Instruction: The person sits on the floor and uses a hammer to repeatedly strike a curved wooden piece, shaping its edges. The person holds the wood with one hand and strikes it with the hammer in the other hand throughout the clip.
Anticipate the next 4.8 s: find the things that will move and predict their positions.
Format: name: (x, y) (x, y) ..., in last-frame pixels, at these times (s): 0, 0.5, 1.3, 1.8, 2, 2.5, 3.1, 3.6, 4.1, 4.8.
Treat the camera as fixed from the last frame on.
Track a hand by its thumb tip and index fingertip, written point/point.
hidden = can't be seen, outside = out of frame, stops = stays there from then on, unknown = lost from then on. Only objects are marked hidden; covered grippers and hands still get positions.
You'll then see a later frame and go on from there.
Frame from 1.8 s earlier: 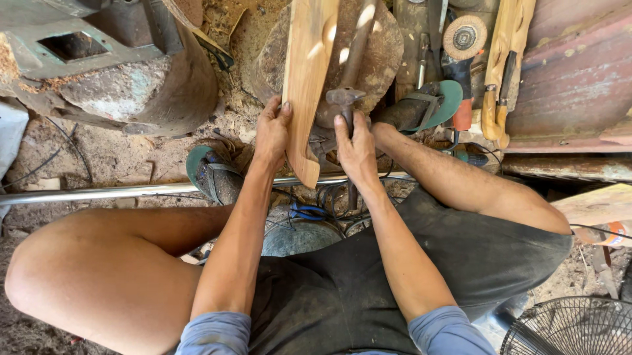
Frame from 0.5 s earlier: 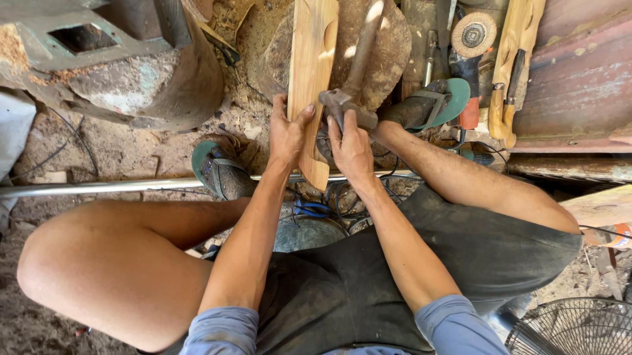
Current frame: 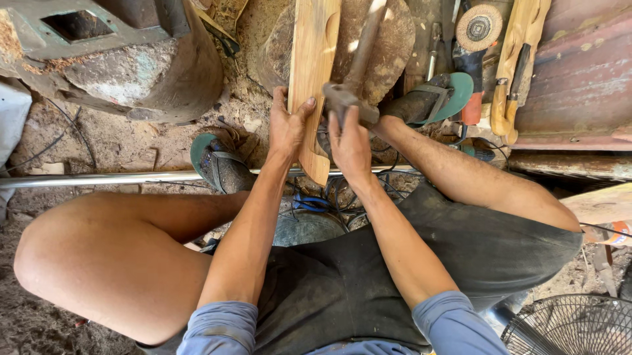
curved wooden piece: (312, 71) (311, 70) (332, 57) (312, 123) (310, 124) (315, 120) stops
small hammer with dark handle: (339, 106) (347, 105) (373, 107) (355, 109) (346, 118) (350, 101) (339, 106) (338, 108) (337, 107) (345, 106)
left hand: (313, 102)/(297, 92) (312, 102)/(295, 92) (318, 115)/(308, 84) (284, 85)/(279, 68) (305, 89)/(286, 73) (315, 89)/(299, 73) (317, 87)/(298, 70) (314, 89)/(297, 74) stops
right hand: (336, 117)/(338, 116) (336, 112)/(346, 109) (386, 94)/(364, 109) (331, 139)/(340, 121) (332, 130)/(339, 131) (341, 110)/(349, 113) (334, 115)/(346, 114) (333, 119)/(346, 116) (334, 120)/(345, 120) (336, 117)/(347, 110)

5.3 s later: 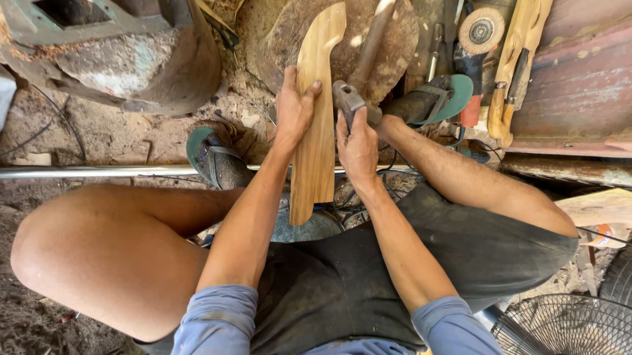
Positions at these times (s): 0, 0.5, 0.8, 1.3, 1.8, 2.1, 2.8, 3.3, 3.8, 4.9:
curved wooden piece: (317, 116) (316, 116) (316, 119) (314, 120) (352, 91) (321, 62) (311, 61) (314, 63) (313, 65) (312, 96)
small hammer with dark handle: (349, 107) (345, 106) (339, 107) (342, 107) (383, 110) (379, 103) (354, 109) (341, 105) (339, 109) (349, 102)
left hand: (315, 87)/(300, 73) (314, 87)/(299, 71) (315, 86)/(303, 74) (314, 87)/(299, 72) (344, 112)/(341, 93) (320, 117)/(344, 110) (311, 85)/(292, 73) (319, 82)/(292, 70) (316, 84)/(285, 73) (319, 117)/(300, 102)
right hand: (341, 118)/(351, 113) (339, 117)/(349, 120) (334, 119)/(346, 118) (337, 115)/(347, 113) (411, 96)/(373, 117) (365, 131)/(348, 107) (349, 112)/(355, 114) (337, 113)/(343, 115) (334, 116)/(344, 114) (344, 111)/(348, 116)

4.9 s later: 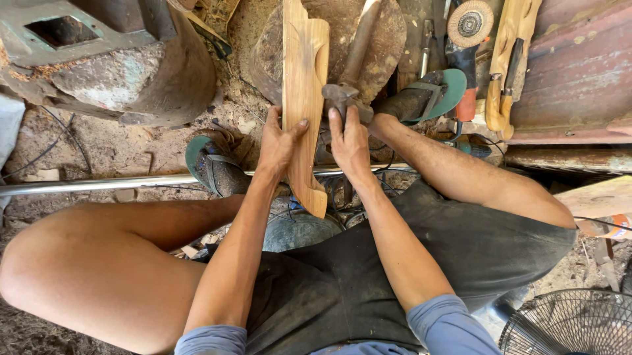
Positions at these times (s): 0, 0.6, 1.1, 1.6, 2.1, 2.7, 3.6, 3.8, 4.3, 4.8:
curved wooden piece: (302, 102) (306, 94) (305, 97) (308, 92) (346, 53) (283, 132) (306, 79) stops
small hammer with dark handle: (340, 105) (351, 100) (337, 108) (344, 104) (368, 111) (327, 133) (337, 103) (352, 101) (340, 105) (337, 105)
left hand: (309, 122)/(291, 107) (310, 104)/(293, 96) (308, 103)/(293, 98) (310, 102)/(293, 99) (307, 111)/(307, 88) (265, 96)/(238, 96) (311, 91)/(294, 77) stops
right hand: (334, 113)/(340, 118) (342, 109)/(351, 108) (331, 114)/(339, 113) (339, 115)/(342, 117) (397, 94)/(356, 117) (316, 160)/(314, 129) (332, 109)/(342, 107) (341, 108)/(349, 104) (333, 111)/(343, 106) (331, 109)/(340, 106)

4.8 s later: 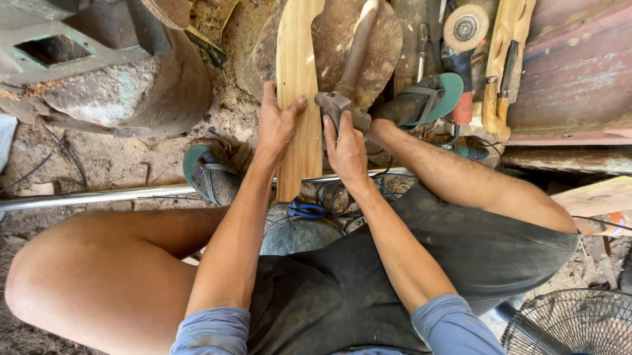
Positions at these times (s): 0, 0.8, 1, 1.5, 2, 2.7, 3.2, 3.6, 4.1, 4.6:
curved wooden piece: (298, 87) (296, 89) (296, 91) (296, 91) (295, 85) (287, 58) (286, 58) (288, 63) (288, 60) (288, 57)
small hammer with dark handle: (332, 111) (334, 114) (331, 114) (332, 113) (336, 112) (349, 118) (332, 109) (339, 110) (325, 108) (337, 105)

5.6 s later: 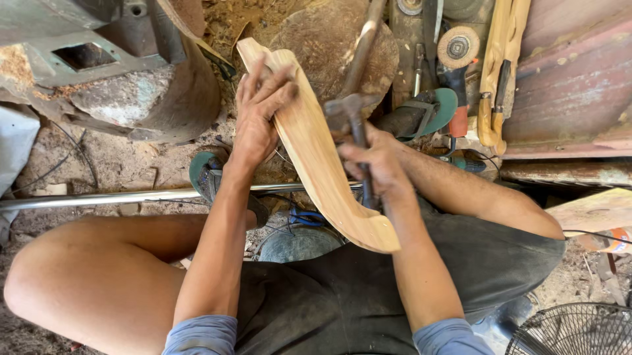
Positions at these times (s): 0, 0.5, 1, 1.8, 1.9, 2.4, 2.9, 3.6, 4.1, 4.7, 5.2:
curved wooden piece: (314, 153) (293, 144) (300, 145) (302, 147) (303, 144) (303, 143) (301, 147) (298, 152) (293, 151) (306, 150) (312, 104)
small hammer with dark handle: (355, 121) (350, 122) (349, 111) (335, 121) (343, 117) (350, 117) (338, 122) (354, 120) (356, 119) (354, 119) (348, 112)
left hand: (289, 100)/(303, 87) (301, 98)/(283, 81) (307, 100)/(283, 84) (310, 99)/(290, 80) (308, 101)/(290, 83) (308, 98)/(290, 81) (308, 101)/(290, 83) (299, 97)/(290, 87) (289, 103)/(320, 117) (292, 92)/(311, 105) (307, 118)/(303, 109)
right hand: (337, 149)/(342, 134) (334, 139)/(343, 127) (341, 119)/(348, 116) (329, 123)/(338, 116) (336, 127)/(344, 120) (340, 126)/(346, 124) (332, 130)/(338, 119) (343, 120)/(344, 118) (343, 124)/(342, 131) (333, 132)/(344, 132) (320, 136)/(334, 123)

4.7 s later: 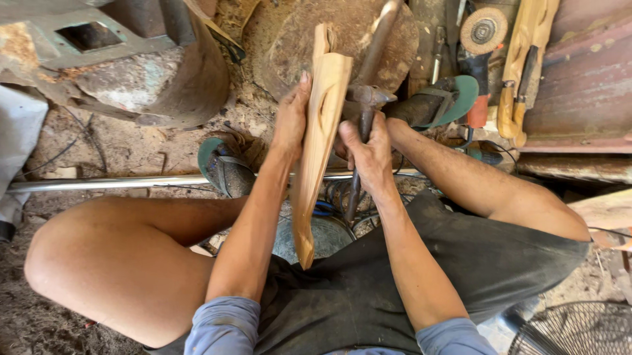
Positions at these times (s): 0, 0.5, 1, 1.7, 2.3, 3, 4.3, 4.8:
curved wooden piece: (317, 143) (324, 96) (320, 112) (305, 159) stops
small hammer with dark handle: (367, 111) (361, 105) (356, 114) (374, 105) (363, 106) (360, 104) (367, 108) (354, 106)
left hand: (304, 83)/(323, 97) (319, 109)/(315, 100) (315, 97)/(311, 84) (315, 92)/(291, 91) (313, 94)/(297, 97) stops
right hand: (346, 125)/(357, 124) (332, 129)/(346, 115) (329, 141)/(343, 122) (362, 109)/(367, 112) (356, 111)/(354, 114) (352, 110)/(354, 114) (354, 117)/(354, 118) (346, 113)/(351, 122)

